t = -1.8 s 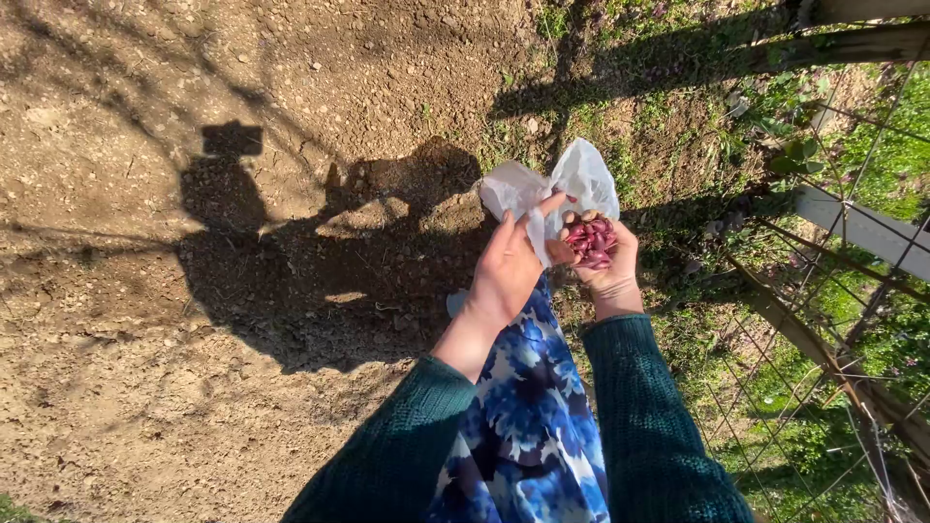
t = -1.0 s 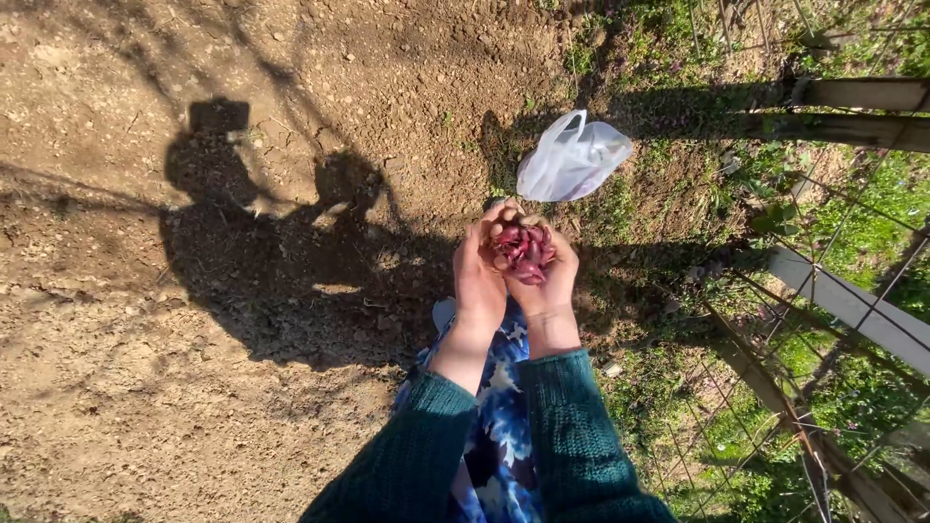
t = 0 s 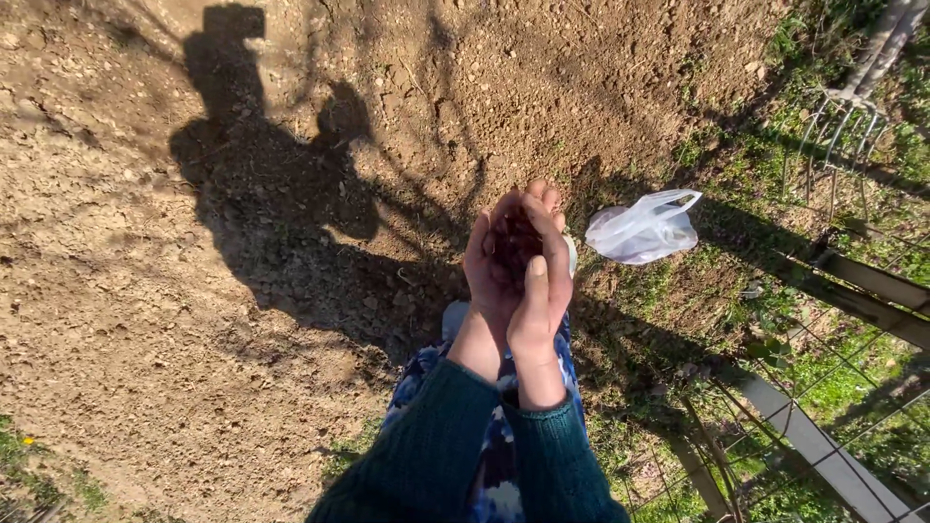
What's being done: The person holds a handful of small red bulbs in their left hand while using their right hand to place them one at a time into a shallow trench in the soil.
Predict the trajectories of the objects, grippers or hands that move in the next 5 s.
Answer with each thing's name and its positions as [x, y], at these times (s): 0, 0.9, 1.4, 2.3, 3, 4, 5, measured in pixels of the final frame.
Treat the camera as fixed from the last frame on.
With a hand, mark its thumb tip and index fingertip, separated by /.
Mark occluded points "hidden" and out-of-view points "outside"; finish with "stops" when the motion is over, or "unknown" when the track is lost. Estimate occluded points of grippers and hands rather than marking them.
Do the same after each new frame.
handful of small red bulbs: [513, 247] [488, 200] [502, 151] [491, 156] [497, 178] [494, 169] [483, 169]
small red bulb: hidden hidden [521, 122] [542, 130] [536, 145] [529, 141] [529, 141]
small red bulb: hidden hidden hidden hidden hidden [526, 143] [502, 117]
left hand: [485, 216]/[515, 192] [458, 176]/[477, 161] [479, 133]/[494, 119] [473, 149]/[482, 137] [482, 175]/[489, 164] [481, 167]/[486, 155] [468, 168]/[471, 156]
right hand: [541, 258]/[533, 213] [538, 186]/[549, 160] [505, 125]/[513, 107] [542, 130]/[542, 129] [538, 143]/[536, 145] [520, 142]/[518, 137] [499, 120]/[498, 113]

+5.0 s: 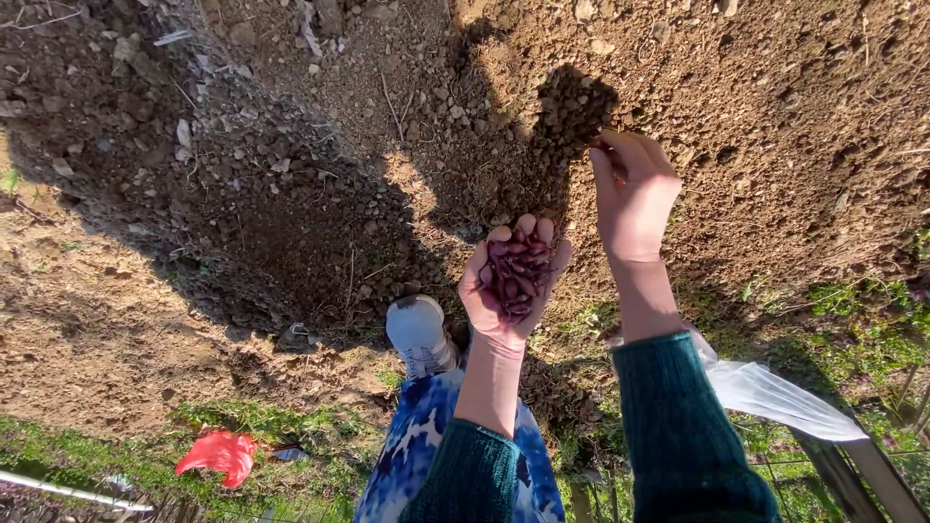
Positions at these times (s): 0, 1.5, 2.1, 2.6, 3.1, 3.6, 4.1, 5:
handful of small red bulbs: [517, 273] [495, 252] [478, 255] [474, 245] [461, 241] [458, 235] [458, 229] [442, 235]
small red bulb: [604, 148] [574, 127] stops
small red bulb: hidden hidden [487, 221] [556, 87] [551, 70] [524, 82] stops
small red bulb: hidden hidden hidden hidden hidden hidden [438, 267] [502, 68]
left hand: [482, 244]/[502, 233] [460, 229]/[479, 210] [449, 222]/[469, 206] [442, 224]/[455, 204] [430, 215]/[448, 197] [422, 203]/[445, 188] [425, 209]/[442, 193] [405, 213]/[413, 196]
right hand: [594, 149]/[600, 133] [521, 198]/[520, 184] [486, 227]/[485, 216] [559, 92]/[555, 85] [577, 102]/[566, 95] [470, 222]/[469, 215] [461, 272]/[453, 267] [513, 72]/[512, 62]

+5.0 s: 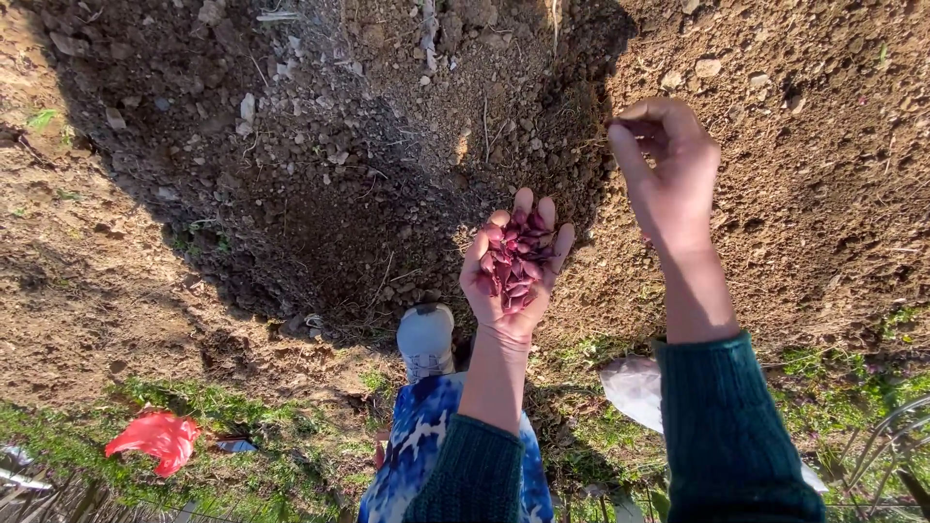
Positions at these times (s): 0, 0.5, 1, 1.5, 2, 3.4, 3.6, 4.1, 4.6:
handful of small red bulbs: [517, 260] [505, 251] [507, 247] [502, 258] [502, 249] [415, 233] [398, 268] outside hidden
small red bulb: [616, 125] [593, 68] [587, 66] [572, 57] [572, 57] hidden hidden hidden hidden
small red bulb: hidden hidden hidden [515, 265] [522, 265] outside hidden hidden hidden
left hand: [483, 233]/[499, 220] [476, 227]/[487, 212] [474, 225]/[491, 211] [472, 233]/[494, 217] [463, 226]/[484, 212] [383, 213]/[395, 195] [362, 239]/[376, 225] [346, 514]/[404, 502] unknown
right hand: [619, 129]/[621, 120] [595, 64]/[598, 67] [602, 71]/[599, 77] [515, 274]/[519, 260] [519, 270]/[529, 265] outside [565, 39]/[557, 17] outside unknown

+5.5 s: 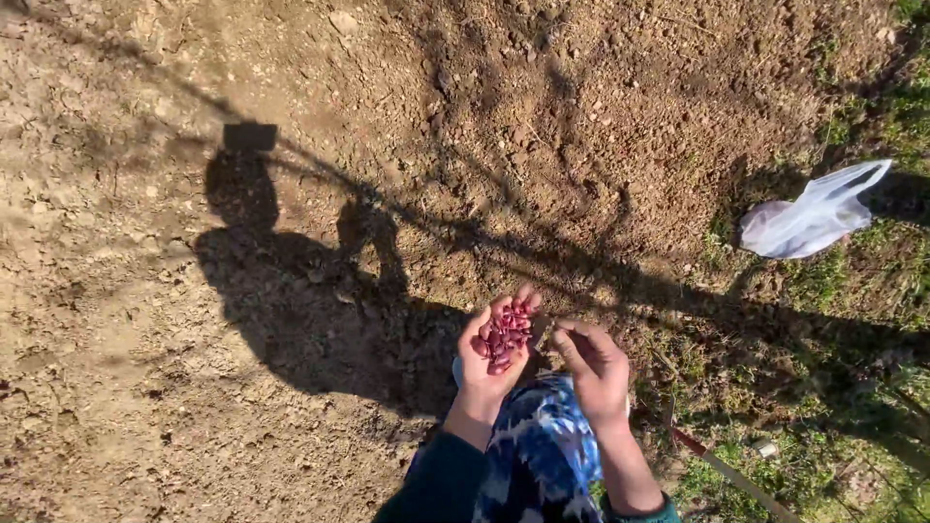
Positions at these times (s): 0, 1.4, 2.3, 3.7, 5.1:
handful of small red bulbs: [504, 336] [583, 323] [579, 274] [564, 274] [551, 266]
small red bulb: [557, 327] [642, 311] [624, 252] hidden hidden
small red bulb: hidden hidden hidden [576, 269] [606, 237]
left hand: [491, 308]/[506, 298] [573, 305]/[586, 301] [573, 266]/[583, 259] [557, 264]/[566, 260] [543, 257]/[552, 251]
right hand: [556, 337]/[559, 324] [642, 313]/[643, 312] [624, 253]/[624, 258] [576, 273]/[579, 268] [605, 236]/[606, 238]

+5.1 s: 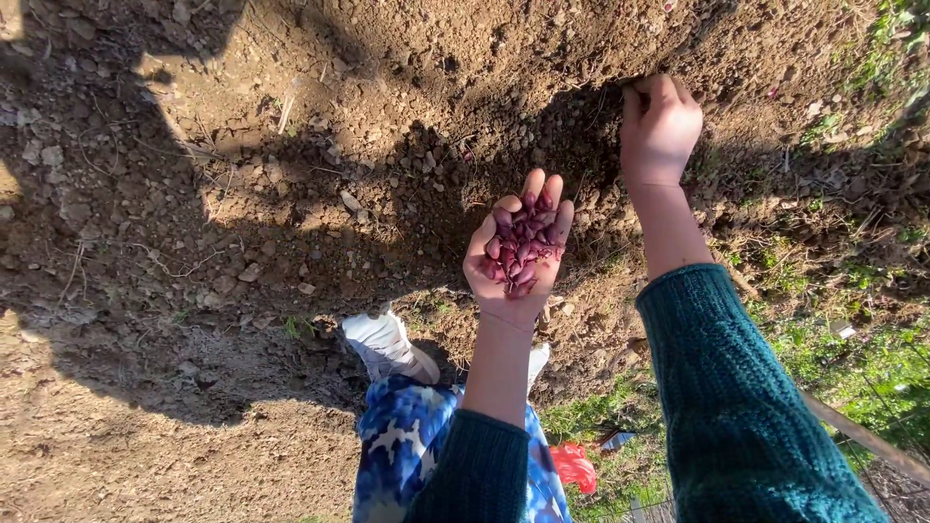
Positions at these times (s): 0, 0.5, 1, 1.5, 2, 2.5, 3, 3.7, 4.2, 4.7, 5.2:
handful of small red bulbs: [522, 244] [520, 241] [510, 246] [496, 248] [472, 242] [465, 238] [466, 233] [463, 235] [470, 244] [446, 240] [421, 230]
small red bulb: hidden hidden hidden hidden [501, 230] [548, 172] [561, 89] hidden hidden hidden hidden
small red bulb: hidden hidden hidden hidden hidden hidden hidden hidden hidden [470, 187] [500, 83]
left hand: [495, 220]/[515, 204] [494, 217]/[512, 201] [483, 220]/[501, 209] [469, 225]/[489, 216] [441, 222]/[458, 211] [433, 219]/[447, 206] [438, 213]/[454, 199] [436, 214]/[450, 201] [443, 222]/[461, 214] [422, 218]/[440, 207] [397, 209]/[410, 196]
right hand: [635, 86]/[637, 90] [630, 87]/[641, 95] [553, 235]/[559, 224] [525, 244]/[535, 229] [504, 239]/[511, 226] [544, 182]/[551, 169] [556, 85]/[558, 90] [554, 126]/[552, 114] [491, 201]/[491, 189] [478, 194]/[470, 178] [504, 92]/[500, 83]

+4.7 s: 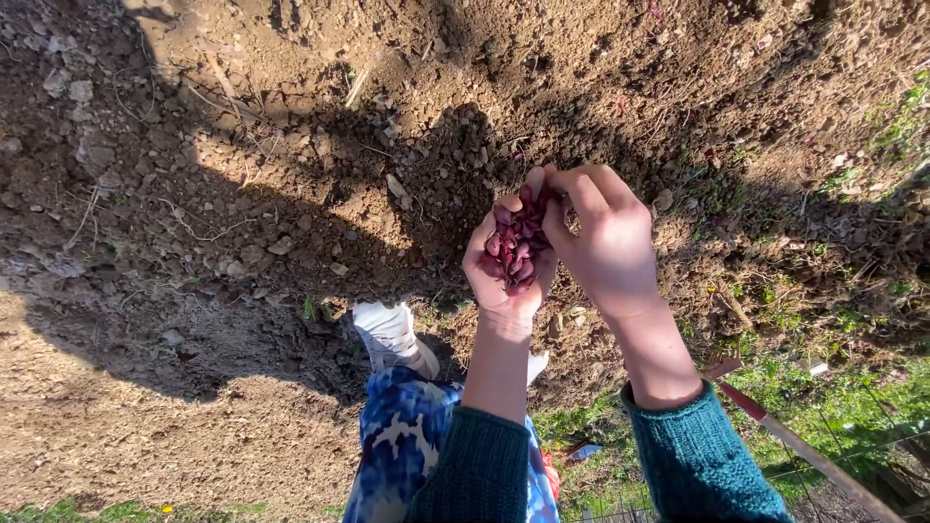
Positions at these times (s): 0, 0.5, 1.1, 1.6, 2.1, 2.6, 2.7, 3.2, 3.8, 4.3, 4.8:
handful of small red bulbs: [514, 241] [492, 228] [476, 215] [480, 215] [469, 214] [471, 220] [475, 226] [441, 224] [426, 220] [416, 214] [417, 224]
small red bulb: [551, 192] [581, 92] [569, 103] [571, 98] [567, 105] hidden hidden hidden hidden hidden hidden
small red bulb: hidden hidden hidden hidden hidden [490, 198] [489, 184] [492, 178] [511, 79] [523, 84] hidden
left hand: [491, 215]/[515, 207] [467, 204]/[488, 192] [452, 194]/[468, 181] [457, 196]/[473, 183] [445, 190]/[462, 180] [449, 189]/[470, 181] [451, 195]/[476, 183] [414, 200]/[430, 187] [398, 199]/[413, 186] [388, 193]/[404, 180] [393, 200]/[406, 188]
right hand: [556, 200]/[554, 183] [584, 101]/[582, 93] [567, 102]/[566, 103] [569, 94]/[568, 98] [566, 104]/[569, 106] [494, 206]/[494, 192] [495, 207]/[493, 192] [495, 188]/[494, 164] [512, 79]/[514, 78] [528, 85]/[527, 85] [493, 140]/[496, 121]

